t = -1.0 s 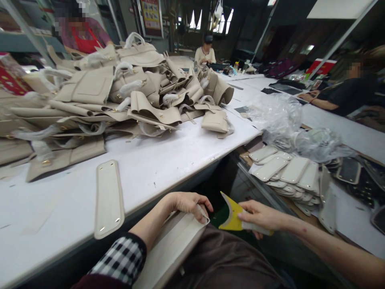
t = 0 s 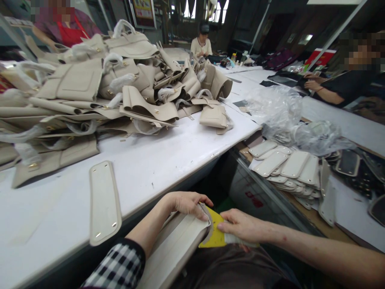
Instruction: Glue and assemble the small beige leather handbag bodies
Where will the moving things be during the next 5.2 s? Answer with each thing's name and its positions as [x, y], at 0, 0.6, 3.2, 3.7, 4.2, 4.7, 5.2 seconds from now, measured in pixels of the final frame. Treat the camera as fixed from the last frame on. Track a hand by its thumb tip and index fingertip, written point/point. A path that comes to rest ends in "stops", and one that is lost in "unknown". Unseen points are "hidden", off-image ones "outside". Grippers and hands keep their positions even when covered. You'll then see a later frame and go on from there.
beige leather handbag body: [176, 247] [175, 247] [175, 259] [175, 255] [177, 257] [177, 257] [174, 260]
yellow notched scraper: [221, 231] [219, 237] [206, 192] [207, 193] [203, 197] [204, 198] [207, 205]
left hand: [209, 224]/[213, 207] [209, 224]/[213, 203] [193, 209]/[192, 218] [193, 210]/[183, 192] [195, 210]/[194, 193] [194, 208]/[192, 213] [194, 209]/[192, 214]
right hand: [217, 227]/[222, 234] [211, 228]/[216, 237] [199, 195]/[204, 204] [196, 189]/[208, 190] [187, 195]/[197, 190] [187, 197]/[196, 193] [189, 199]/[200, 197]

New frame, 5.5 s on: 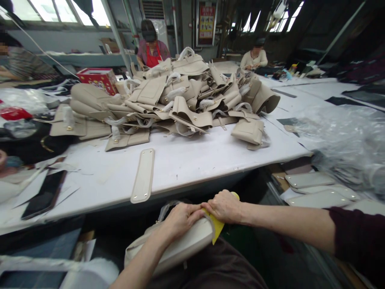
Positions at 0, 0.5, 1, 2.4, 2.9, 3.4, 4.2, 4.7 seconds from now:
beige leather handbag body: [176, 245] [177, 241] [177, 234] hidden hidden [174, 242] [163, 244] [168, 249]
yellow notched scraper: [218, 218] [223, 208] [213, 209] [131, 230] [133, 232] [134, 235] [143, 231] [149, 237]
left hand: [205, 211]/[203, 220] [205, 209]/[199, 217] [202, 208]/[199, 213] unknown
right hand: [204, 204]/[213, 210] [216, 193]/[228, 207] [205, 195]/[211, 205] [102, 253]/[127, 229] [105, 262]/[126, 235] [106, 258]/[127, 234] [112, 252]/[135, 232] [122, 246]/[146, 234]

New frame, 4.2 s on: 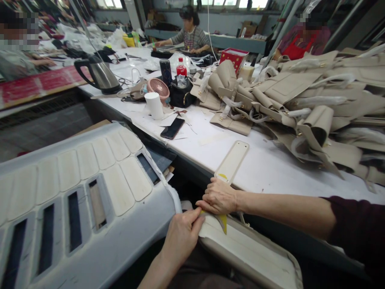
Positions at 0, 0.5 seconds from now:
yellow notched scraper: [220, 210] [225, 222]
left hand: [204, 217]/[207, 217] [204, 203]/[213, 213]
right hand: [198, 203]/[210, 203] [207, 208]/[220, 214]

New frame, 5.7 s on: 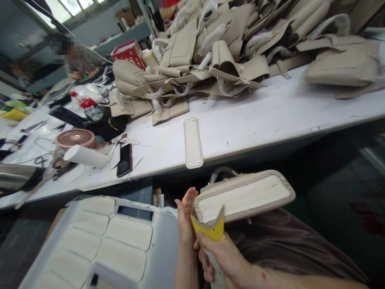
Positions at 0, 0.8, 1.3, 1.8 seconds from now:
yellow notched scraper: [212, 239] [227, 231] [245, 258] [277, 111]
left hand: [178, 196]/[196, 188] [201, 182]/[209, 196] [198, 179]/[205, 190] [200, 217]/[193, 201]
right hand: [197, 230]/[197, 247] [206, 222]/[204, 237] [221, 232]/[215, 248] [272, 117]/[274, 112]

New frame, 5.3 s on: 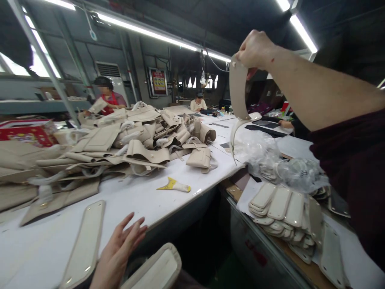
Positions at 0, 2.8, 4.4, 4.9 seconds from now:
beige leather handbag body: [153, 271] outside [126, 288] outside
beige studded base panel: [239, 88] outside outside outside
beige studded base panel: [235, 136] [135, 195] stops
left hand: [136, 223]/[133, 214] outside outside unknown
right hand: [235, 56]/[252, 68] [168, 263]/[169, 273] [164, 250]/[175, 257] [164, 247]/[176, 252]

